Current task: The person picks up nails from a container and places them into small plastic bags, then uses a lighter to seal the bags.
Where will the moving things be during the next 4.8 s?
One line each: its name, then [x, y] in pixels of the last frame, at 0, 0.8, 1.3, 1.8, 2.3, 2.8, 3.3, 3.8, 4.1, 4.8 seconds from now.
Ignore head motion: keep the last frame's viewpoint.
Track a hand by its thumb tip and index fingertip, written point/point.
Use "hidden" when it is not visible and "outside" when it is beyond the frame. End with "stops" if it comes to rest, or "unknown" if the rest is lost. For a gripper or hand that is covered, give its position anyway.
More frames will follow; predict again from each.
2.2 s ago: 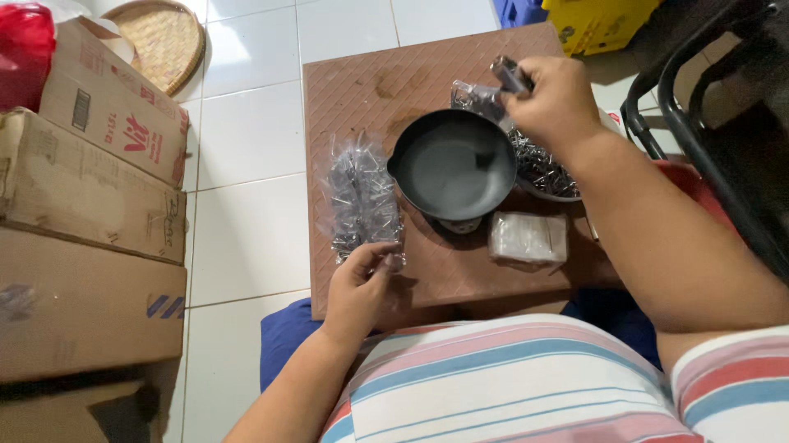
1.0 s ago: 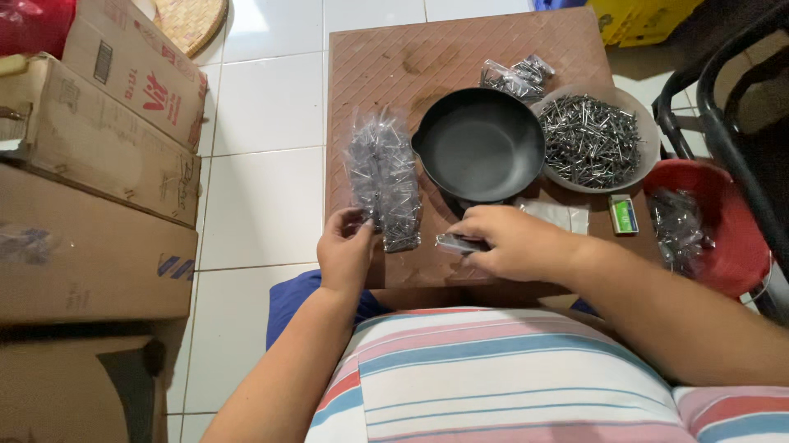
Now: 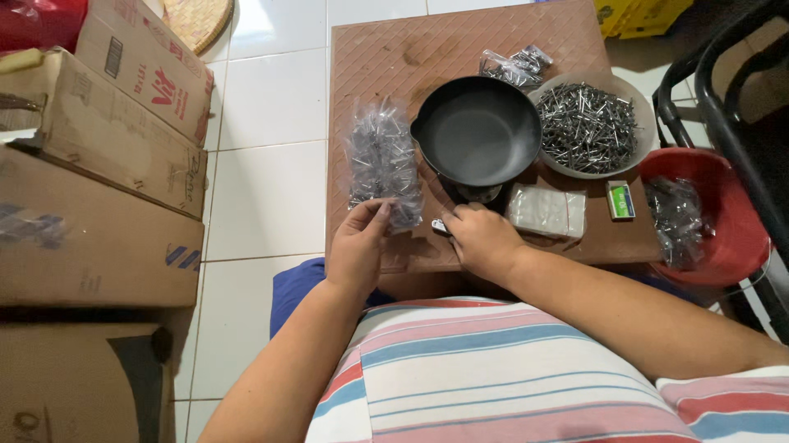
small metal stapler with green ends: [444, 228] [467, 252] stops
small plastic bag of nails: [399, 214] [430, 245] [440, 259] [444, 254] [451, 260] [452, 261] [449, 263] [449, 259] [463, 259] [456, 267]
left hand: [385, 205]/[390, 201] [443, 247]/[436, 233] [440, 251]/[443, 218] [429, 228]/[441, 221] [436, 234]/[448, 228] [442, 234]/[452, 227] [442, 233]/[453, 229] [444, 241]/[441, 222] [452, 252]/[457, 238] [448, 249]/[449, 237]
right hand: [453, 239]/[449, 224] [442, 242]/[440, 235] [446, 246]/[450, 238] [447, 243]/[456, 239] [461, 241]/[477, 236] [468, 230]/[469, 223] [457, 247]/[456, 234] [459, 241]/[457, 231] [464, 237]/[460, 228] [457, 248]/[451, 237]

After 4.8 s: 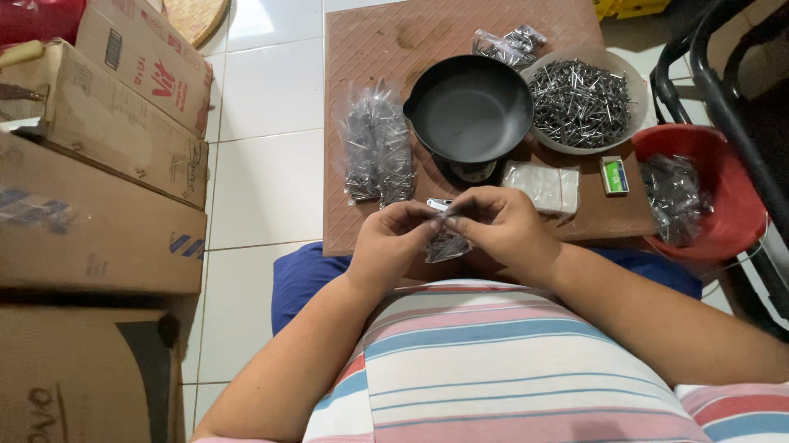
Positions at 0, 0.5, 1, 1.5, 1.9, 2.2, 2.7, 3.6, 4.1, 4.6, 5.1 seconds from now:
small metal stapler with green ends: [440, 206] [440, 206] [440, 206] [440, 206] [440, 206] [440, 206] [440, 206] [446, 192] [459, 200] [469, 194] [469, 190]
small plastic bag of nails: [446, 241] [446, 247] [449, 239] [448, 248] [445, 247] [447, 234] [428, 223] [430, 223] [434, 224] stops
left hand: [438, 223]/[439, 211] [433, 228]/[438, 219] [439, 224]/[439, 215] [431, 226]/[440, 220] [425, 229]/[438, 226] [439, 228]/[434, 204] [415, 207]/[415, 205] [411, 212]/[412, 208] [428, 217]/[423, 212] [441, 226]/[430, 210] [458, 236]/[436, 209]
right hand: [447, 221]/[440, 210] [453, 227]/[442, 220] [452, 226]/[445, 205] [453, 229]/[444, 220] [454, 234]/[443, 223] [459, 230]/[451, 217] [471, 214]/[460, 206] [456, 207]/[455, 201] [451, 224]/[457, 189] [454, 220]/[460, 192] [453, 218]/[456, 198]

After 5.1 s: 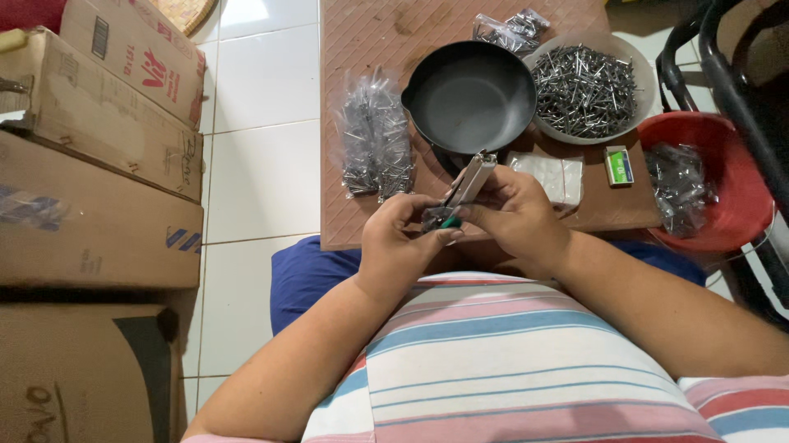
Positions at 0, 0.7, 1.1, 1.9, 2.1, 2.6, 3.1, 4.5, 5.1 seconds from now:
small metal stapler with green ends: [470, 186] [481, 162] [457, 177] outside outside [442, 86] [433, 189] [446, 215] [446, 215]
small plastic bag of nails: [436, 219] [441, 218] [444, 215] [513, 20] [506, 25] [517, 25] stops
small plastic bag of nails: hidden hidden hidden hidden hidden [393, 180] [394, 178] [438, 237] [442, 241]
left hand: [458, 230]/[435, 202] [454, 223]/[435, 197] [439, 208]/[434, 198] [370, 179]/[363, 168] [362, 184]/[354, 166] [390, 184]/[376, 157] [395, 183]/[395, 179] [431, 202]/[432, 197] [438, 208]/[436, 199]
right hand: [453, 211]/[456, 191] [459, 188]/[456, 167] [455, 212]/[452, 202] [539, 16]/[533, 14] [509, 15]/[522, 21] [451, 147]/[449, 156] [446, 205]/[448, 200] [444, 209]/[443, 203] [442, 220]/[439, 205]

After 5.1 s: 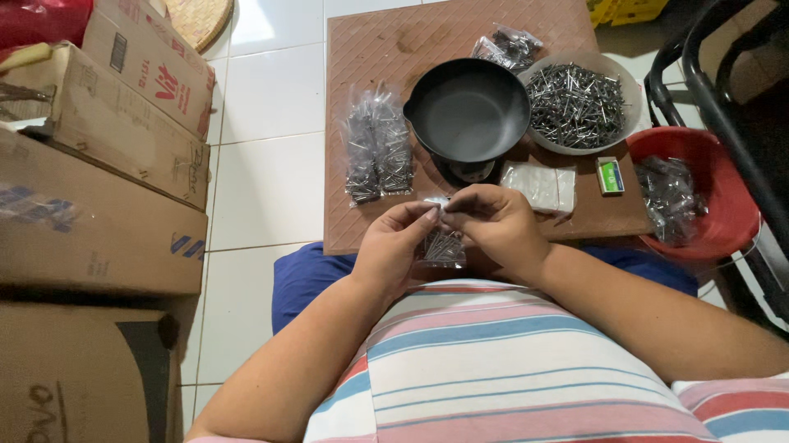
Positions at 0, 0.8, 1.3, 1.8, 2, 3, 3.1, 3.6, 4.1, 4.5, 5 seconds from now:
left hand: [439, 211]/[438, 204] [435, 223]/[443, 201] [437, 222]/[442, 200] [437, 218]/[440, 197] [446, 224]/[439, 201] [441, 226]/[445, 215] [435, 224]/[439, 213] [435, 227]/[442, 219] [442, 227]/[440, 214] [429, 227]/[435, 217] [423, 231]/[435, 225]

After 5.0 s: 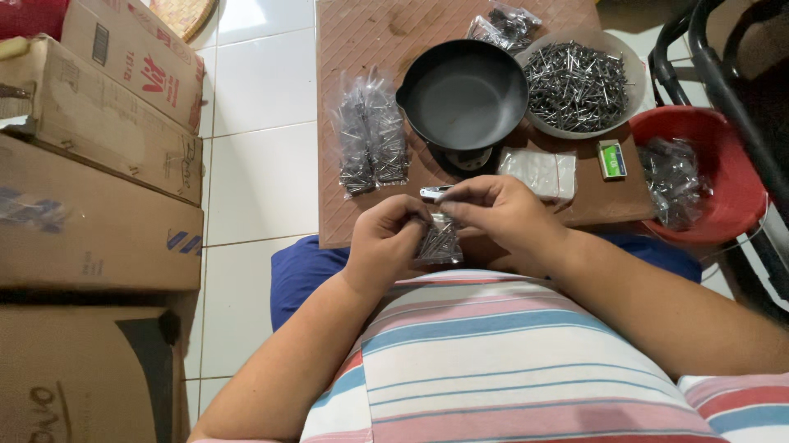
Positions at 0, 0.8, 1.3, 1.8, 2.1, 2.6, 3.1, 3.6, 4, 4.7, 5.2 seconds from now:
small metal stapler with green ends: [435, 193] [435, 193] [439, 194] [446, 185] [475, 177] [465, 194] [468, 190] [468, 187] [468, 188] [476, 179] [491, 39]
small plastic bag of nails: [439, 240] [438, 229] [422, 216] [427, 217] [430, 211] [430, 217] [438, 220] [438, 221] [438, 222] [451, 219] [470, 73]
left hand: [417, 223]/[428, 217] [431, 208]/[431, 204] [409, 205]/[410, 200] [409, 205]/[408, 199] [421, 202]/[416, 197] [433, 208]/[426, 204] [456, 234]/[430, 200] [458, 232]/[435, 208] [457, 231]/[436, 210] [440, 211]/[436, 205] [400, 184]/[403, 183]
right hand: [439, 211]/[432, 199] [442, 214]/[435, 199] [457, 219]/[461, 196] [453, 206]/[449, 188] [458, 199]/[463, 162] [449, 221]/[455, 188] [457, 212]/[459, 186] [457, 211]/[456, 189] [454, 215]/[457, 193] [452, 213]/[458, 196] [490, 69]/[509, 84]

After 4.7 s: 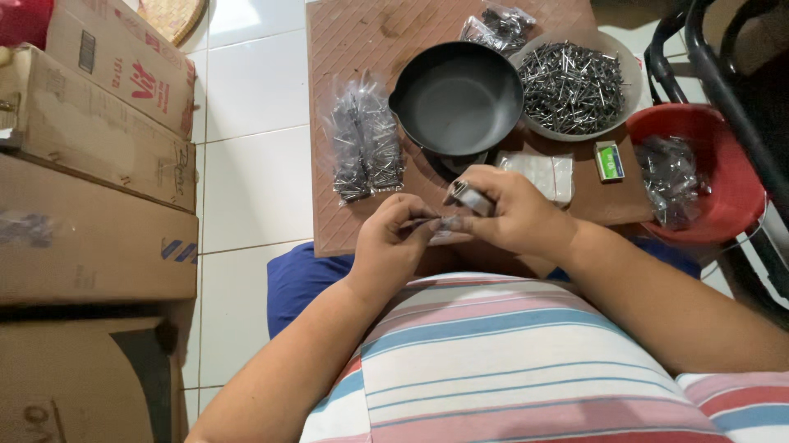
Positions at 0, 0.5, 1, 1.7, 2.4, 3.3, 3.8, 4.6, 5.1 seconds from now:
small metal stapler with green ends: [470, 198] [483, 53] outside outside [424, 211] [439, 257] stops
small plastic bag of nails: [446, 229] [463, 80] [492, 17] [505, 15] stops
small plastic bag of nails: hidden hidden hidden [353, 180] [398, 209] [432, 230] [436, 235] [426, 245] [425, 249]
left hand: [435, 221]/[431, 215] [394, 193]/[398, 192] [362, 179]/[363, 177] [332, 176]/[332, 173] [381, 188]/[379, 188] [418, 203]/[413, 190] [421, 212]/[424, 202] [421, 216]/[414, 194] [417, 217]/[417, 197]
right hand: [447, 223]/[454, 205] [483, 74]/[503, 89] [517, 19]/[513, 19] [428, 83]/[413, 78] [438, 215]/[437, 205] [435, 198]/[437, 189] [436, 215]/[434, 204] [435, 214]/[428, 201] [436, 216]/[427, 208]

